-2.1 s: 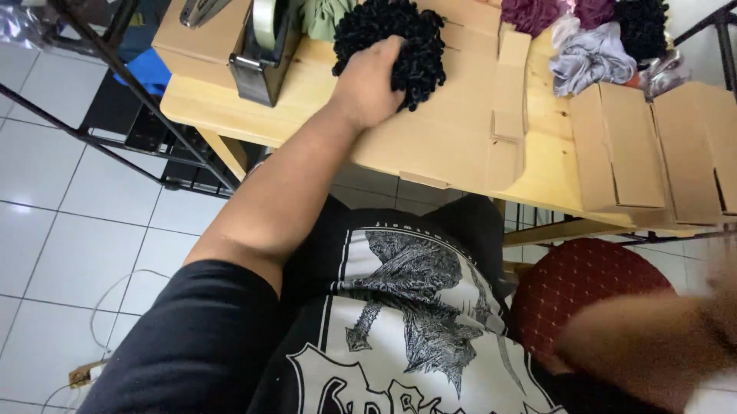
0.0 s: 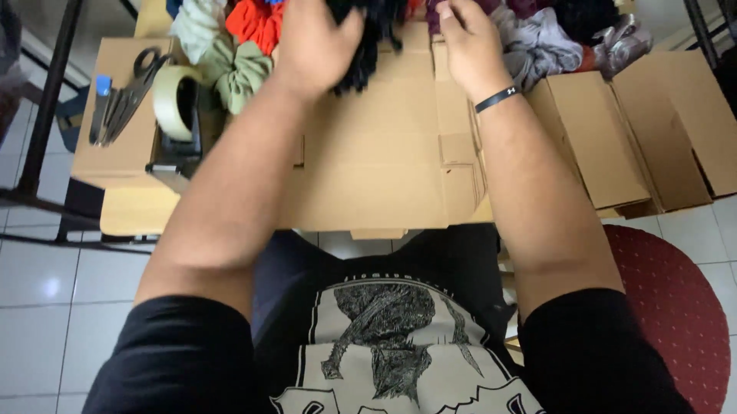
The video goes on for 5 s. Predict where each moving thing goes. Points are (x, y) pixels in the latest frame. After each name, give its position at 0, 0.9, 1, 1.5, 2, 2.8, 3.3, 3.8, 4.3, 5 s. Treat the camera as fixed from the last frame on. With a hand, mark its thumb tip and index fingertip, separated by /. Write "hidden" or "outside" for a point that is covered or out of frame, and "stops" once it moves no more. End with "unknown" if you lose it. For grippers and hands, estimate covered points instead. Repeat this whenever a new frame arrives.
black ruffled velvet scrunchie: (366, 37) (347, 39) (349, 40) (360, 44) (353, 40) (353, 51) (350, 45) (339, 49) (342, 45) (347, 54)
small metal thread snips: hidden hidden hidden (412, 54) (410, 49) (408, 40) (398, 59) (391, 73) (407, 92) (420, 37)
left hand: (358, 18)/outside (358, 81)/(351, 39) (356, 74)/(347, 41) (376, 97)/(384, 72) (353, 76)/(372, 45) (370, 92)/(375, 59) (352, 79)/(341, 48) (315, 55)/(301, 39) (325, 55)/(312, 39) (346, 73)/(327, 47)
right hand: (444, 13)/(439, 13) (385, 50)/(372, 61) (384, 55)/(375, 53) (399, 51)/(393, 39) (397, 44)/(379, 52) (405, 34)/(385, 27) (380, 68)/(373, 52) (391, 71)/(387, 76) (415, 82)/(416, 73) (416, 42)/(414, 35)

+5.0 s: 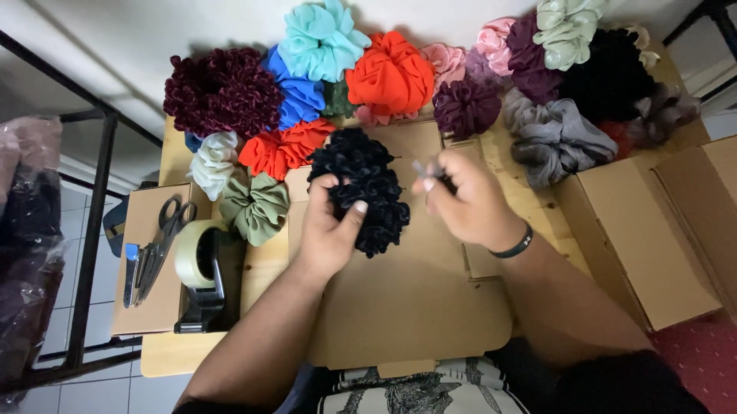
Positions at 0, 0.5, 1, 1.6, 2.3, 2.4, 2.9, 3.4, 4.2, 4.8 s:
black ruffled velvet scrunchie: (359, 187) (369, 198) (380, 204) (376, 206) (374, 195) (373, 195) (373, 200) (370, 191) (376, 202) (400, 193)
small metal thread snips: (433, 175) (408, 190) (422, 199) (435, 190) (419, 203) (420, 196) (427, 194) (436, 213) (418, 205) (457, 172)
left hand: (360, 205)/(339, 185) (381, 226)/(367, 198) (371, 219)/(358, 193) (389, 233)/(383, 187) (373, 234)/(398, 226) (373, 234)/(399, 227) (377, 232)/(405, 219) (374, 233)/(383, 206) (397, 243)/(385, 236) (319, 198)/(328, 199)
right hand: (429, 179)/(427, 174) (417, 190)/(389, 193) (406, 208)/(407, 186) (426, 202)/(406, 179) (412, 203)/(391, 183) (414, 199)/(395, 175) (417, 197)/(400, 178) (427, 222)/(401, 199) (397, 220)/(404, 195) (438, 183)/(434, 172)

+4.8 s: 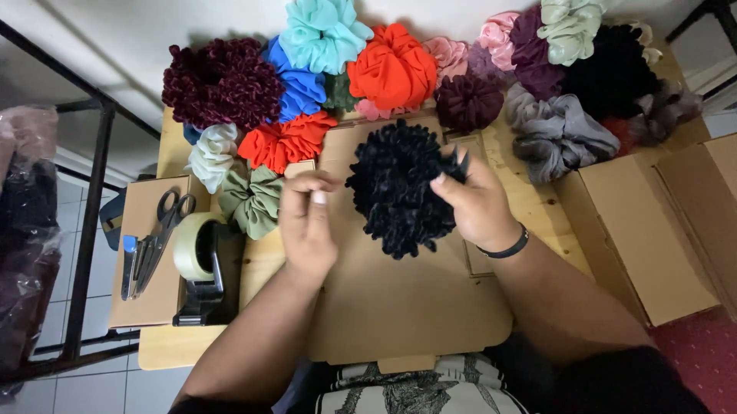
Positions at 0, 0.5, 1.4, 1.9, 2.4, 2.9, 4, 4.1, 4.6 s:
black ruffled velvet scrunchie: (401, 187) (373, 204) (393, 229) (392, 215) (373, 201) (368, 198) (406, 223) (380, 202) (376, 188)
small metal thread snips: (458, 167) (434, 213) (452, 197) (462, 189) (429, 189) hidden (435, 191) (441, 186) (433, 208)
left hand: (321, 191)/(329, 192) (361, 217)/(354, 184) (398, 219)/(383, 173) (390, 202)/(388, 181) (362, 189)/(358, 183) (356, 191)/(344, 188) (369, 223)/(386, 192) (346, 209)/(369, 176) (382, 231)/(396, 203)
right hand: (439, 178)/(435, 167) (414, 218)/(387, 195) (402, 197)/(407, 156) (427, 187)/(420, 163) (421, 193)/(402, 182) (400, 204)/(381, 195) (416, 184)/(408, 161) (419, 184)/(413, 160) (406, 208)/(404, 173)

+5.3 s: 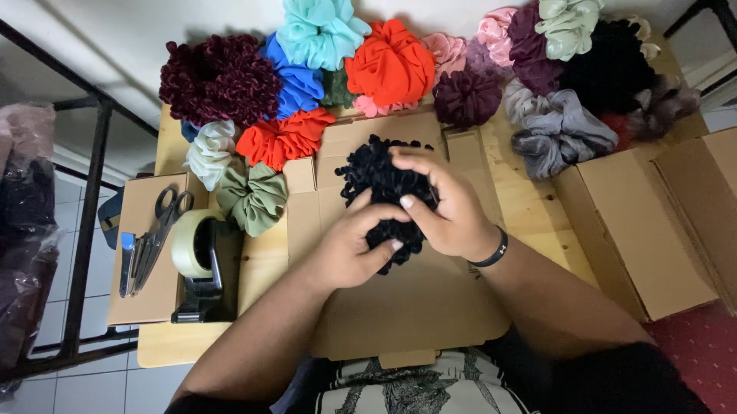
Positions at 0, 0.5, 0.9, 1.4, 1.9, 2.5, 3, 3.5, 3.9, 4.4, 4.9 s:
black ruffled velvet scrunchie: (385, 195) (376, 194) (377, 193) (383, 199) (385, 200) (365, 185) (371, 191) (370, 190) (372, 194) (374, 195) (367, 188)
small metal thread snips: (433, 193) (430, 185) (435, 187) (435, 175) (435, 164) (416, 223) (413, 190) (415, 205) (435, 184) (439, 170) (416, 199)
left hand: (398, 240)/(406, 212) (390, 230)/(385, 190) (389, 234)/(395, 185) (392, 240)/(385, 170) (391, 249)/(414, 195) (367, 207)/(368, 167) (391, 225)/(380, 170) (377, 219)/(374, 169) (383, 221)/(386, 183) (390, 225)/(404, 210) (377, 220)/(382, 171)
right hand: (410, 191)/(399, 154) (408, 185)/(409, 166) (416, 184)/(404, 161) (402, 191)/(393, 150) (419, 161)/(413, 141) (396, 223)/(382, 220) (413, 190)/(389, 181) (392, 218)/(387, 185) (412, 182)/(410, 178) (421, 176)/(412, 167) (408, 191)/(395, 196)

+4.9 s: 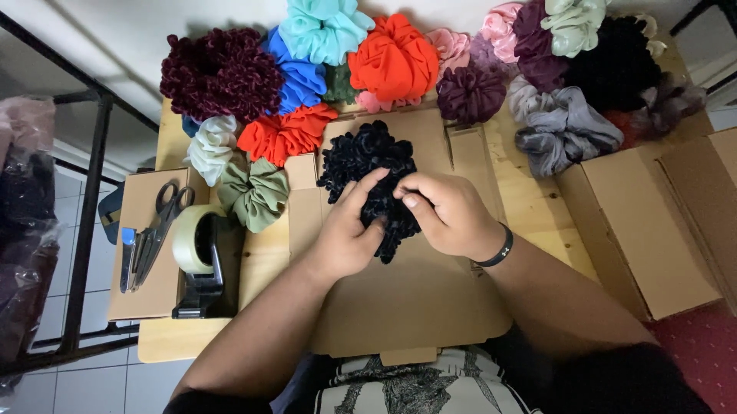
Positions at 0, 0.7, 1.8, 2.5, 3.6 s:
black ruffled velvet scrunchie: (370, 184) (381, 195) (384, 205) (367, 210) (372, 215)
small metal thread snips: (419, 195) (451, 171) (453, 148) (481, 126) hidden
left hand: (380, 216)/(385, 167) (400, 227)/(381, 173) (368, 246)/(372, 180) (335, 234)/(346, 181) (351, 258)/(350, 187)
right hand: (411, 187)/(398, 192) (433, 163)/(427, 169) (439, 145)/(437, 143) (469, 120)/(464, 124) (398, 215)/(387, 189)

